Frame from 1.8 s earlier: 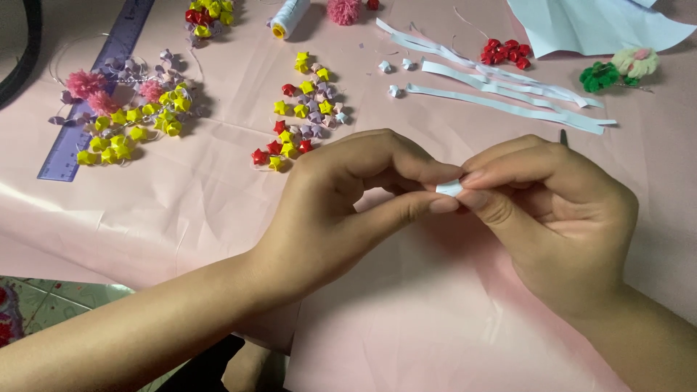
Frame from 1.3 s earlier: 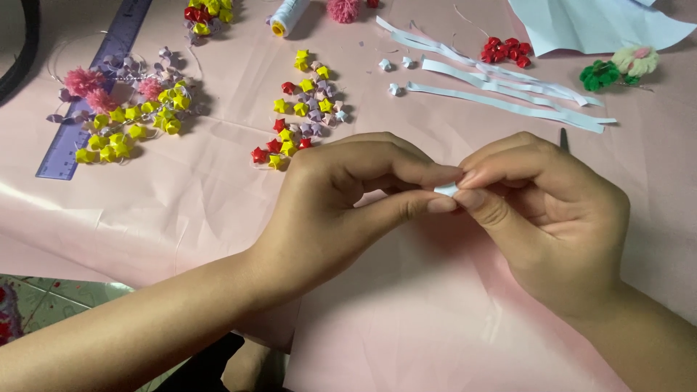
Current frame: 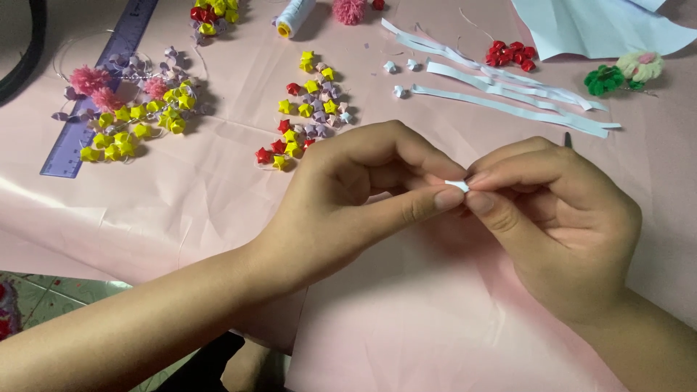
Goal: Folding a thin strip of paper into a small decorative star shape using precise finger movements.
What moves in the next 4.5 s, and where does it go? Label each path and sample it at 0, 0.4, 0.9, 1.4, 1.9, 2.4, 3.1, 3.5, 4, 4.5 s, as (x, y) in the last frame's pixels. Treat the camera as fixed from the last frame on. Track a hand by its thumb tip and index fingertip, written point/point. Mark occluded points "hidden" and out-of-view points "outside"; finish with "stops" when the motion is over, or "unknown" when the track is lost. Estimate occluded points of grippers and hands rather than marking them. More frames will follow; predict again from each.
small white paper star: (457, 185) (459, 187) (459, 191) (458, 195) (461, 198) (456, 181) (463, 189) (467, 192) (466, 200) (462, 185)
left hand: (452, 199)/(455, 181) (452, 207)/(460, 180) (452, 206)/(458, 185) (451, 208)/(463, 185) (454, 207)/(466, 187) (452, 200)/(452, 164) (454, 205)/(462, 179) (453, 206)/(465, 180) (451, 210)/(466, 185) (456, 205)/(460, 179)

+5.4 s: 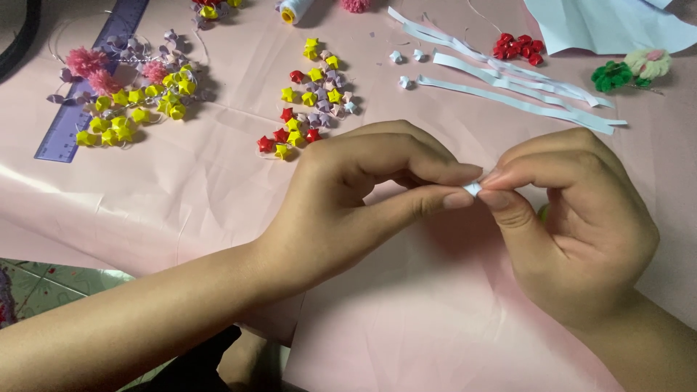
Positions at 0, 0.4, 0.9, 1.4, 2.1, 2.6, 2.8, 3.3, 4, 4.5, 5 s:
small white paper star: (473, 189) (473, 197) (477, 194) (478, 189) (478, 190) (478, 200) (478, 203) (481, 191) (482, 197) (484, 209) (480, 189)
left hand: (462, 203)/(469, 181) (461, 208)/(472, 184) (467, 211)/(471, 185) (466, 200)/(480, 174) (464, 203)/(469, 183) (457, 205)/(476, 187) (455, 205)/(478, 190) (464, 202)/(468, 182) (464, 200)/(479, 184) (464, 207)/(479, 195) (466, 203)/(483, 169)
right hand: (489, 176)/(494, 182) (489, 182)/(493, 190) (498, 191)/(504, 190) (499, 182)/(511, 177) (494, 183)/(503, 183) (495, 186)/(501, 192) (495, 192)/(498, 198) (495, 187)/(511, 187) (502, 188)/(507, 185) (501, 199)/(499, 200) (502, 174)/(513, 176)

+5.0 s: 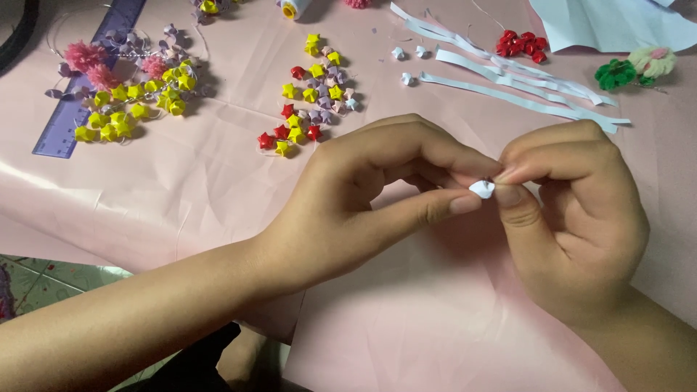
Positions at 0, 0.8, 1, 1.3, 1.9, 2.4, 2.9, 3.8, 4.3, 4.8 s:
small white paper star: (482, 188) (481, 178) (482, 174) (475, 178) (472, 181) (481, 191) (481, 173) (395, 68) (417, 54) (416, 71)
left hand: (468, 202)/(486, 167) (462, 185)/(469, 173) (459, 172)/(473, 180) (462, 190)/(478, 170) (465, 201)/(449, 194) (464, 192)/(454, 199) (470, 182)/(454, 178) (365, 59)/(396, 68) (383, 41)/(417, 60) (424, 45)/(443, 38)
right hand: (505, 173)/(516, 175) (497, 174)/(492, 169) (495, 172)/(487, 161) (493, 170)/(492, 152) (487, 180)/(497, 179) (498, 182)/(496, 183) (491, 166)/(499, 171) (488, 166)/(475, 167) (460, 193)/(446, 191) (458, 198)/(443, 196)

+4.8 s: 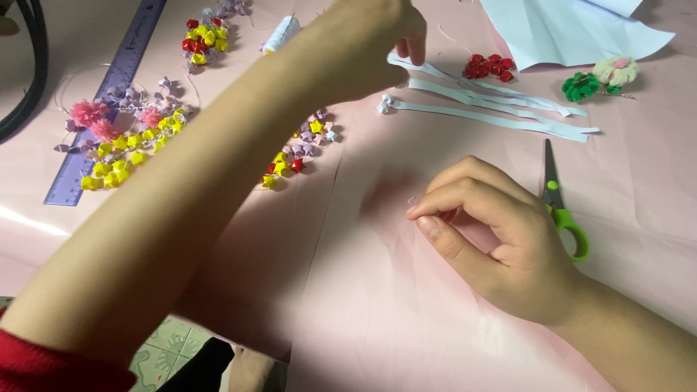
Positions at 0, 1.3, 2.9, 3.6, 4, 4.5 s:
thin white paper strip: (488, 94) (505, 91) (457, 4) (487, 141) (489, 157) (478, 146)
left hand: (396, 75)/(413, 67) (412, 75)/(416, 76) (455, 27)/(416, 42) (412, 229)/(407, 237) (417, 269)/(412, 280) (397, 388)/(390, 389)
right hand: (428, 218)/(414, 217) (425, 223)/(410, 222) (430, 212)/(417, 210) (441, 209)/(439, 201) (451, 183)/(453, 194) (469, 167)/(470, 189)

